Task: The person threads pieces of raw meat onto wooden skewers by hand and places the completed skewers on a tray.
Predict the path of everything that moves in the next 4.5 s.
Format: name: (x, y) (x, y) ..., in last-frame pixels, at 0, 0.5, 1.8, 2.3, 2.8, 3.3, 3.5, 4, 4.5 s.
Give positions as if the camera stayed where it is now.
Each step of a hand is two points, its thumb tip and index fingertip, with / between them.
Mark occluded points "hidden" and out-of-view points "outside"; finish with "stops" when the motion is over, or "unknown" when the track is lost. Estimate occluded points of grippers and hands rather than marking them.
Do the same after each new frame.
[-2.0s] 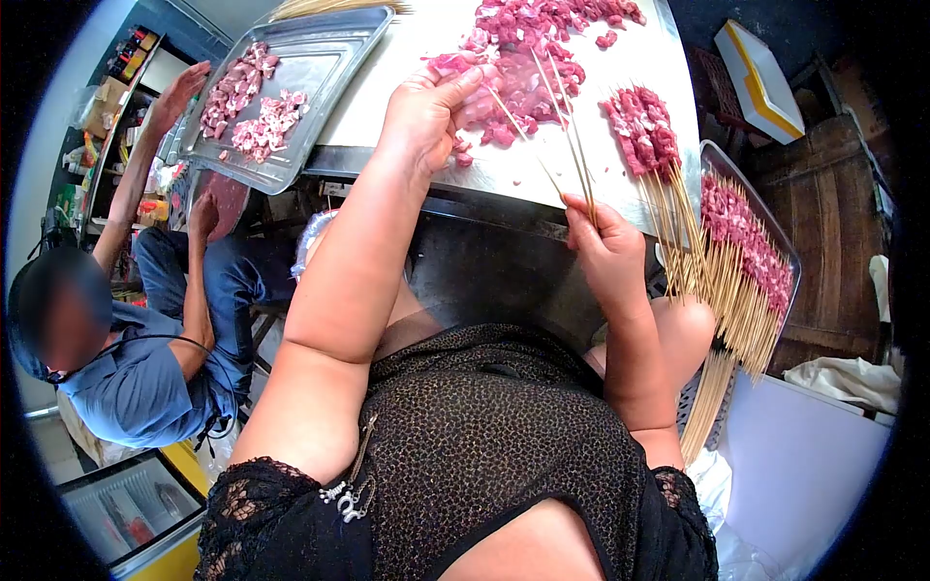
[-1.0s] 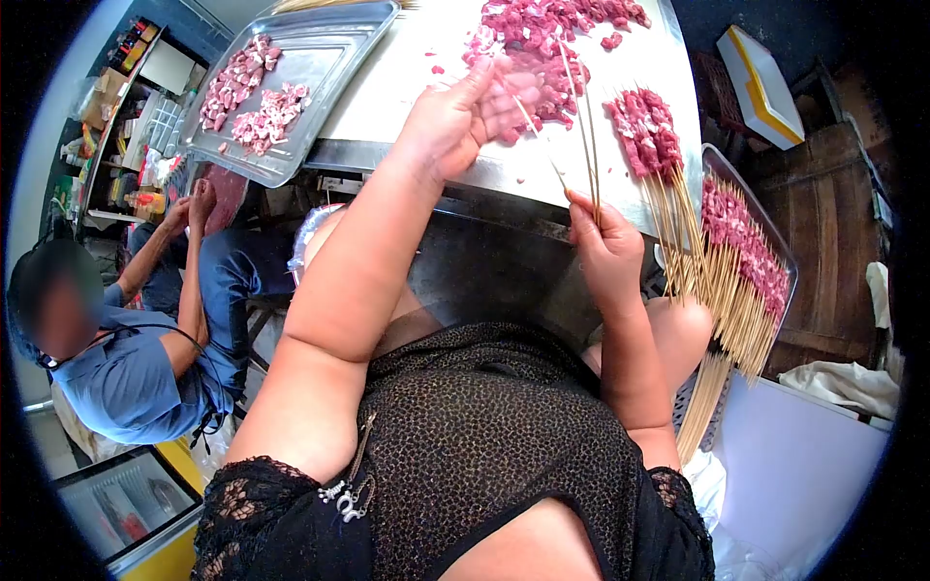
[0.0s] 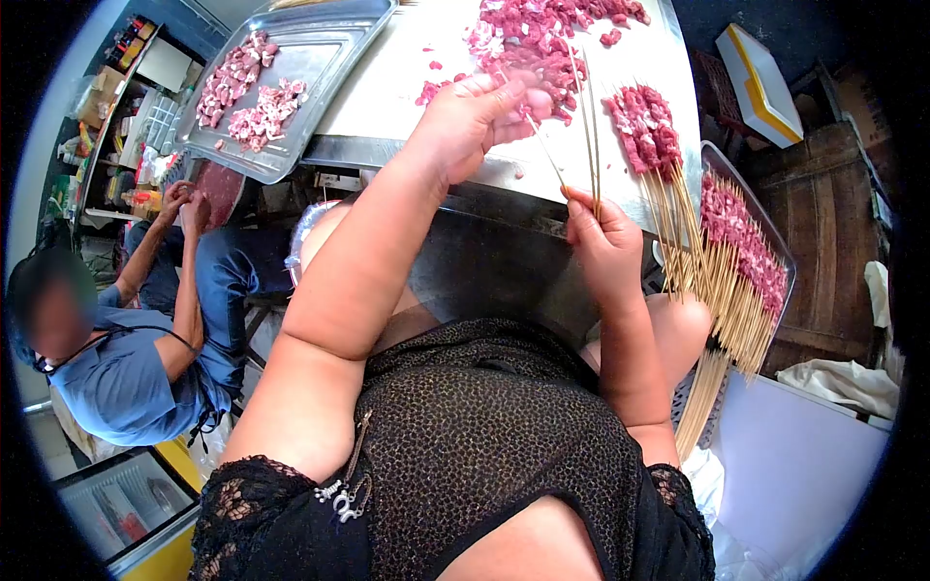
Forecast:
wooden skewer: (541, 141) (530, 142) (541, 141) (555, 141) (575, 130) (585, 119) (588, 118) (542, 133) (525, 128)
wooden skewer: (586, 128) (569, 127) (583, 124) (604, 134) (623, 128) (636, 125) (640, 125) (599, 146) (582, 128)
wooden skewer: (594, 131) (578, 130) (592, 131) (612, 139) (632, 130) (643, 124) (648, 126) (603, 146) (589, 131)
piece of red meat: (520, 99) (487, 72) (517, 88) (540, 108) (584, 150) (590, 136) (594, 137) (555, 154) (545, 159)
piece of pale fatty meat: hidden hidden hidden hidden hidden hidden hidden (471, 67) (457, 50)
left hand: (513, 79)/(531, 84) (478, 59)/(499, 59) (502, 76)/(525, 76) (527, 92)/(550, 94) (574, 145)/(593, 150) (472, 89)/(471, 86) (456, 114)/(458, 106) (462, 70)/(468, 65) (457, 53)/(472, 48)
right hand: (572, 206)/(563, 193) (572, 212)/(565, 199) (576, 207)/(567, 193) (578, 209)/(567, 194) (592, 194)/(582, 180) (606, 194)/(594, 186) (610, 195)/(597, 186) (582, 207)/(570, 200) (575, 212)/(568, 208)

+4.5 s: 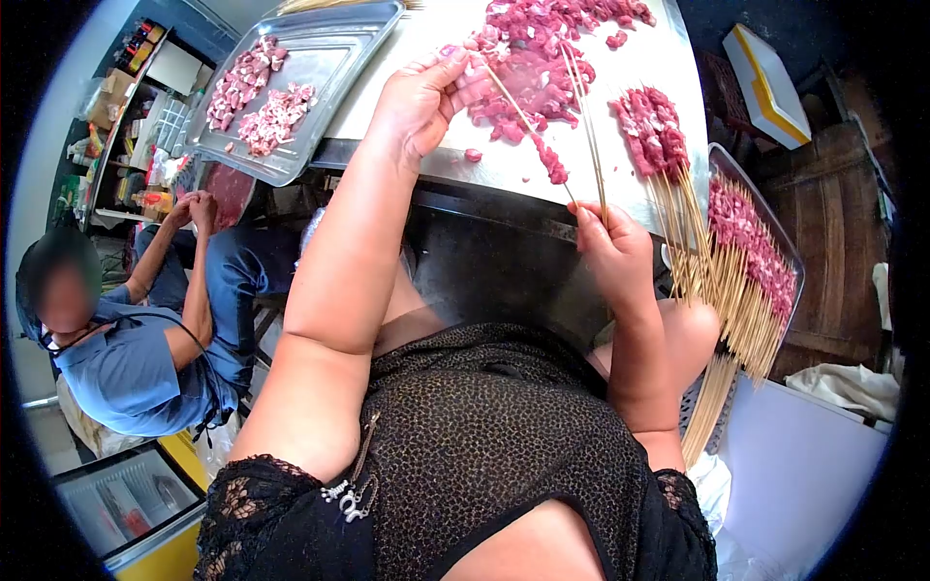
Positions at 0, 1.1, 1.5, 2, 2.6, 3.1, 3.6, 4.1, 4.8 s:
wooden skewer: (530, 131) (544, 128) (532, 131) (534, 139) (536, 139) (572, 115) (571, 121) (538, 130) (532, 129)
wooden skewer: (587, 131) (607, 131) (596, 137) (582, 132) (588, 132) (634, 127) (629, 134) (603, 140) (594, 132)
wooden skewer: (594, 134) (611, 134) (600, 140) (586, 132) (594, 134) (638, 126) (634, 135) (607, 140) (599, 132)
piece of red meat: (551, 161) (559, 152) (550, 159) (554, 165) (552, 163) (585, 141) (584, 149) (559, 161) (553, 162)
piece of pale fatty meat: (462, 54) (491, 56) (472, 51) (472, 59) (483, 68) (560, 94) (560, 102) (529, 120) (526, 123)
piece of red meat: hidden hidden hidden hidden hidden hidden (497, 101) (483, 58) (470, 52)
left hand: (462, 57)/(477, 51) (494, 61)/(507, 59) (465, 48)/(484, 49) (468, 52)/(481, 49) (470, 58)/(498, 60) (519, 119)/(523, 114) (496, 94)/(503, 97) (467, 55)/(490, 60) (449, 41)/(487, 53)
right hand: (581, 214)/(573, 210) (580, 209)/(567, 203) (578, 213)/(571, 204) (590, 214)/(586, 204) (582, 212)/(575, 204) (605, 199)/(593, 190) (607, 204)/(594, 196) (590, 211)/(580, 206) (587, 213)/(578, 207)

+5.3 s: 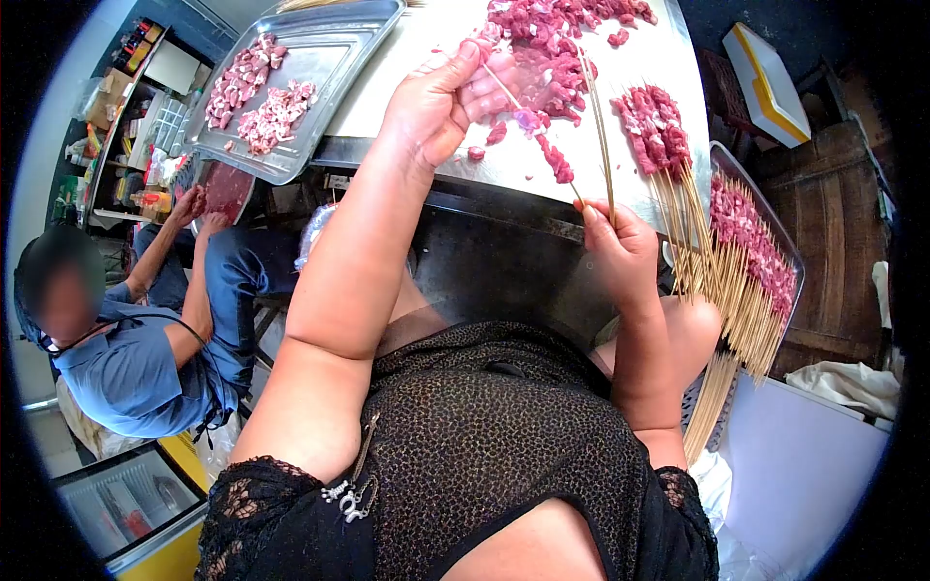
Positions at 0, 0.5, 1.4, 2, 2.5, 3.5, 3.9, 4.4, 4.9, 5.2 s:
wooden skewer: (535, 128) (545, 132) (530, 131) (667, 151) hidden hidden hidden hidden hidden hidden
wooden skewer: (600, 134) (601, 136) (573, 129) (599, 131) (622, 133) (597, 130) (561, 135) stops
wooden skewer: (604, 134) (603, 136) (576, 129) (606, 123) (633, 119) (637, 140) (610, 147) (611, 157) (610, 145) (601, 142)
piece of red meat: (482, 51) (522, 89) (526, 116) hidden hidden hidden hidden hidden hidden hidden
piece of red meat: hidden hidden hidden hidden hidden (518, 105) (520, 70) (519, 58) (529, 68) (534, 65)
left hand: (467, 47)/(489, 52) (508, 72)/(529, 77) (520, 77)/(547, 87) (487, 83)/(487, 89) (517, 115)/(508, 106) (514, 108)/(510, 108) (512, 71)/(533, 75) (506, 54)/(530, 56) (518, 63)/(542, 66) (523, 67)/(543, 63)
right hand: (587, 213)/(579, 205) (583, 210)/(573, 202) (560, 212)/(549, 201) (695, 202)/(700, 179) (626, 174)/(610, 180) (616, 206)/(614, 189) (602, 212)/(595, 192) (600, 210)/(593, 192) (606, 210)/(599, 192) (595, 204)/(589, 188)

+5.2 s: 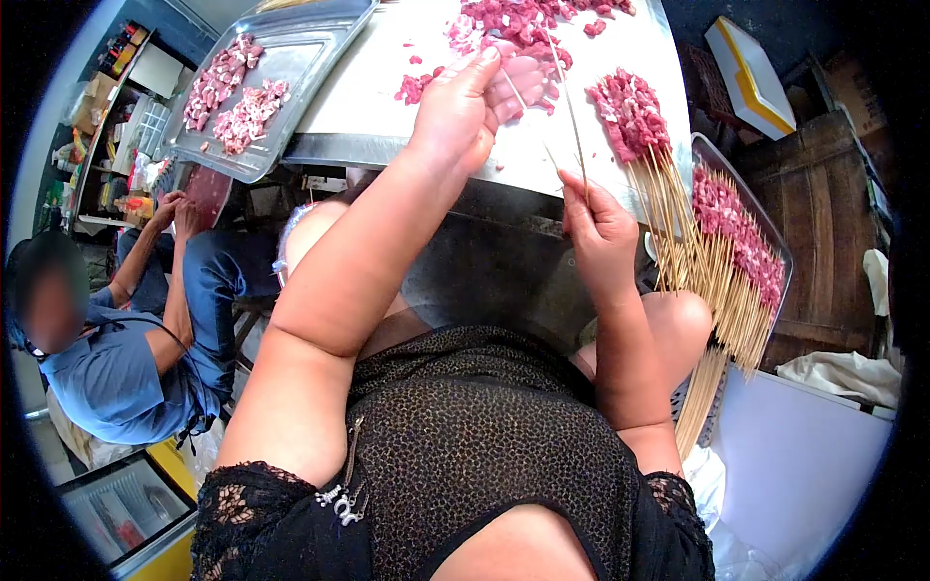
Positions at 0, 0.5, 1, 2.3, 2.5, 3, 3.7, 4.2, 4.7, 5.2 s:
wooden skewer: (530, 119) (536, 120) (534, 117) (528, 121) (524, 122) (532, 125) (520, 126) (536, 109) (594, 107) (598, 111)
wooden skewer: (574, 128) (587, 126) (583, 127) (573, 128) (569, 128) (587, 136) (573, 134) (591, 142) (642, 137) (643, 149)
piece of red meat: (501, 51) (500, 41) (497, 47) (492, 51) (491, 53) (510, 62) (497, 81) (538, 113) (596, 119) (600, 122)
left hand: (489, 52)/(511, 49) (489, 43)/(512, 42) (486, 47)/(511, 46) (478, 50)/(502, 50) (478, 50)/(499, 51) (496, 57)/(518, 57) (484, 64)/(506, 66) (527, 99)/(557, 111) (519, 81)/(513, 70) (428, 101)/(447, 96)
right hand: (569, 192)/(563, 176) (576, 192)/(570, 175) (571, 190)/(567, 172) (564, 193)/(559, 175) (556, 193)/(552, 172) (559, 191)/(544, 175) (555, 197)/(548, 177) (558, 187)/(545, 171) (605, 181)/(592, 166) (610, 184)/(597, 170)

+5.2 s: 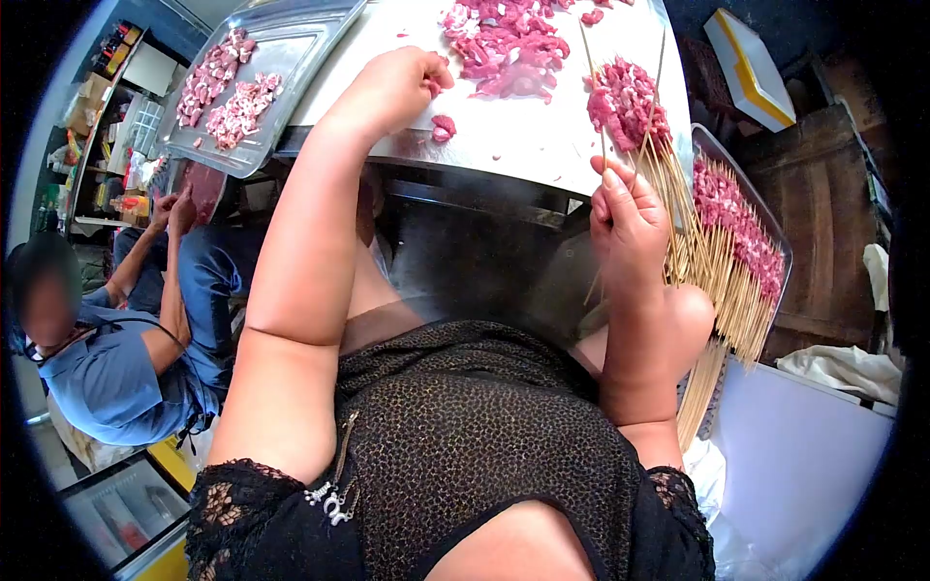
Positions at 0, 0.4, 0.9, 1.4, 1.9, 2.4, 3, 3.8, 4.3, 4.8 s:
wooden skewer: (597, 99) (593, 98) (587, 98) (544, 105) (532, 107) (533, 109) (537, 106) (517, 114) (588, 88) (593, 92)
wooden skewer: (644, 138) (643, 132) (636, 134) (601, 142) (589, 121) (593, 122) (591, 116) (572, 120) (645, 120) (643, 131)
piece of red meat: (599, 110) (593, 110) (588, 109) (549, 119) (542, 124) (543, 125) (542, 120) (523, 124) (590, 107) (594, 111)
piece of pale fatty meat: hidden hidden (486, 50) (475, 30) (486, 28) (489, 33) (512, 49) (496, 57) (586, 78) (590, 82)
left hand: (422, 91)/(442, 85) (461, 42)/(482, 32) (485, 66)/(482, 58) (461, 27)/(476, 28) (475, 22)/(496, 29) (480, 25)/(497, 32) (509, 48)/(524, 49) (486, 44)/(518, 46) (529, 92)/(527, 79) (504, 90)/(490, 76)
right hand: (610, 173)/(596, 159) (606, 173)/(593, 159) (601, 174)/(586, 161) (577, 180)/(562, 168) (571, 183)/(557, 173) (573, 184)/(562, 170) (570, 182)/(559, 167) (552, 184)/(539, 171) (601, 169)/(588, 153) (605, 174)/(593, 156)

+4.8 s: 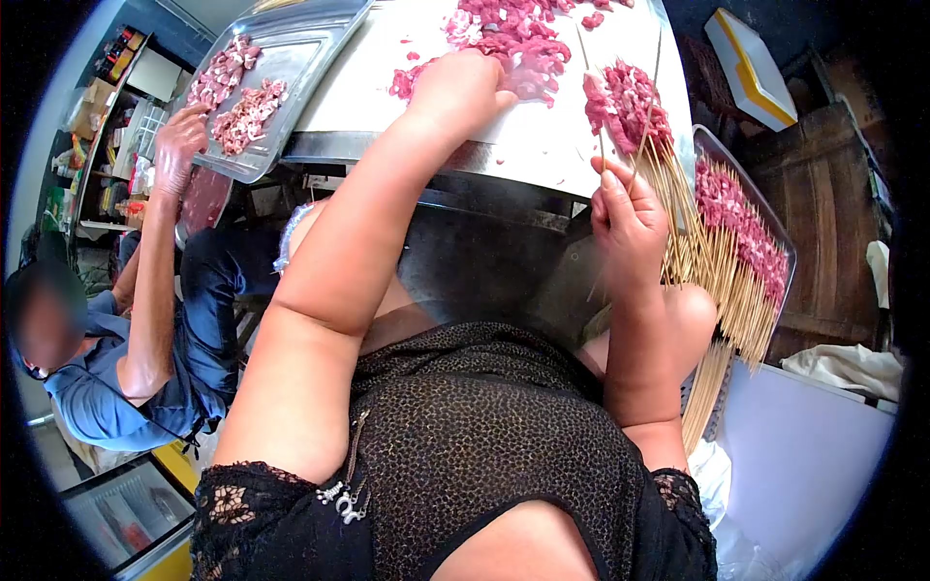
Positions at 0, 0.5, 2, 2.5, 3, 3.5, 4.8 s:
wooden skewer: (594, 96) (573, 98) (530, 116) (523, 114) (535, 105) (530, 105) (512, 109)
wooden skewer: (644, 134) (625, 130) (571, 110) (571, 111) (587, 117) (588, 119) (581, 140)
piece of red meat: (596, 115) (578, 116) (538, 128) (538, 134) (544, 129) (541, 130) (520, 126)
piece of pale fatty meat: (591, 86) (572, 92) (524, 107) (525, 114) (535, 105) (530, 107) (512, 105)
piece of red meat: hidden (452, 84) (506, 65) (485, 44) (516, 60) (502, 59) (493, 71)
left hand: (507, 95)/(493, 81) (456, 85)/(452, 92) (504, 56)/(525, 60) (476, 43)/(500, 43) (503, 54)/(521, 54) (487, 44)/(506, 38) (426, 29)/(531, 52)
right hand: (607, 177)/(595, 159) (596, 176)/(581, 162) (567, 184)/(561, 170) (570, 187)/(561, 175) (570, 189)/(560, 176) (569, 186)/(557, 173) (543, 212)/(532, 195)

